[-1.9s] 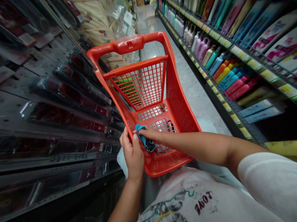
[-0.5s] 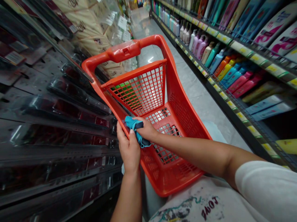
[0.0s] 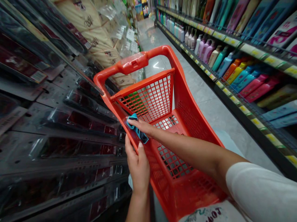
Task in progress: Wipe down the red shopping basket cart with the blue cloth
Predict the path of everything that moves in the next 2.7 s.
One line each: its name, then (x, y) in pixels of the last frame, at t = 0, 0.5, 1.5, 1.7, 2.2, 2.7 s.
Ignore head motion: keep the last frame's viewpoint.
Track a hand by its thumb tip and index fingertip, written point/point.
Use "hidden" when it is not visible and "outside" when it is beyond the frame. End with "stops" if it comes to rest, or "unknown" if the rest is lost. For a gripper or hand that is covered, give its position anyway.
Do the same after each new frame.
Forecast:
red shopping basket cart: (160, 126) (158, 121) (158, 124) (158, 124) (157, 126) (161, 133)
blue cloth: (136, 128) (132, 121) (143, 133) (148, 130) (160, 122) (161, 129)
right hand: (129, 122)/(127, 122) (131, 122)/(127, 118) (144, 135)/(138, 129) (153, 129)/(149, 127) (165, 121)/(164, 118) (165, 132)/(163, 126)

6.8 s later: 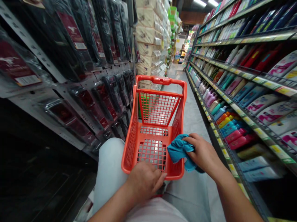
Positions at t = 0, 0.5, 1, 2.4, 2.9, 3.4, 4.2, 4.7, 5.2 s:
red shopping basket cart: (155, 126) (161, 124) (168, 119) (157, 119) stops
blue cloth: (182, 151) (172, 155) (179, 142) (171, 137) (171, 140) (169, 143) (173, 140) (176, 135) (180, 130)
left hand: (165, 175)/(157, 181) (155, 158)/(147, 163) (171, 162)/(171, 159) (153, 157)/(154, 155) (152, 158)/(153, 154) (153, 160)/(154, 156) stops
right hand: (186, 148)/(180, 144) (177, 152)/(170, 148) (182, 143)/(177, 137) (172, 137)/(165, 134) (169, 142)/(168, 143) (167, 151)/(168, 150) (171, 141)/(168, 143) unknown

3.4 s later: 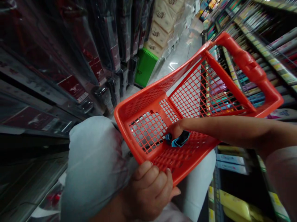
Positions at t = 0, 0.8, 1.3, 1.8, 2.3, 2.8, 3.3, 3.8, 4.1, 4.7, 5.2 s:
red shopping basket cart: (181, 111) (184, 113) (181, 112) (183, 113) (196, 111) (217, 114) (215, 113) (210, 111) (208, 109) (204, 112) (209, 114)
blue cloth: (177, 139) (192, 143) (201, 140) (211, 137) (222, 133) (202, 149) (174, 171) (176, 156) (169, 155) (194, 143) (184, 150)
left hand: (177, 191)/(173, 176) (178, 192)/(173, 176) (176, 192)/(171, 177) (177, 191)/(171, 176) (175, 183)/(171, 171) (174, 175)/(170, 166) (164, 163)/(172, 154) (163, 154)/(165, 148) (164, 150)/(164, 145) (172, 148)/(169, 140) (183, 160)/(174, 143)
right hand: (174, 150)/(173, 145) (189, 145)/(181, 144) unknown

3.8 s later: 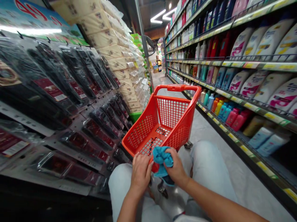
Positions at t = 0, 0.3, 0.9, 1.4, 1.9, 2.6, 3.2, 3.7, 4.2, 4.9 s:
blue cloth: (162, 160) (161, 163) (175, 146) (170, 154) (166, 161) (169, 160) (166, 165) (164, 165) (173, 151) (177, 134)
left hand: (151, 162)/(153, 159) (152, 160)/(153, 158) (158, 157)/(158, 154) (168, 160)/(160, 153) (171, 161)/(159, 156) (166, 158)/(157, 154) (162, 155)/(158, 155) (160, 153)/(156, 153) (163, 143)/(157, 146) (178, 121)/(171, 129)
right hand: (166, 158)/(165, 153) (166, 158)/(164, 151) (174, 144)/(176, 137) (170, 154)/(172, 144) (168, 160)/(168, 150) (168, 157)/(170, 149) (165, 162)/(166, 158) (166, 153)/(167, 152) (175, 141)/(176, 140) (178, 131)/(179, 127)

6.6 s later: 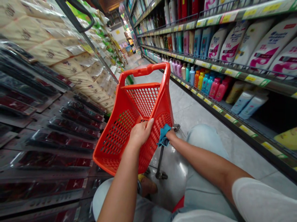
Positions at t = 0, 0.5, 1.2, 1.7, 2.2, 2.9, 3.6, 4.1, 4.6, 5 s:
red shopping basket cart: (136, 120) (136, 120) (141, 116) (139, 121) (141, 115) (145, 111) (143, 110) (143, 114) (140, 115) (143, 117)
blue cloth: hidden hidden (167, 119) (160, 123) (168, 116) (167, 118) (167, 118) (173, 119) (175, 119) (178, 119)
left hand: (152, 119)/(149, 130) (154, 124)/(148, 133) (155, 123)/(147, 132) (155, 123)/(148, 133) (155, 124)/(146, 134) (151, 125)/(142, 134) (159, 112)/(157, 107) (157, 116)/(156, 111) (147, 114)/(148, 116) (140, 120)/(140, 129)

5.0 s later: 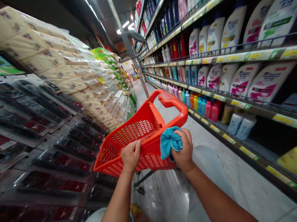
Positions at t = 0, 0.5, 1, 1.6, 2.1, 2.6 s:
red shopping basket cart: (142, 139) (148, 139) (146, 141) (138, 152) (130, 151) (132, 146)
blue cloth: (170, 142) (199, 134) (181, 162) (168, 159) (171, 143) (169, 141)
left hand: (139, 142)/(139, 151) (133, 142)/(130, 154) (134, 182)/(147, 168) (110, 191)/(122, 196) (112, 170)/(119, 173) (125, 153)/(127, 161)
right hand: (176, 141)/(175, 132) (196, 127)/(199, 120) (178, 154)/(174, 146) (167, 154)/(164, 145) (167, 133)/(168, 128) (166, 129)/(171, 131)

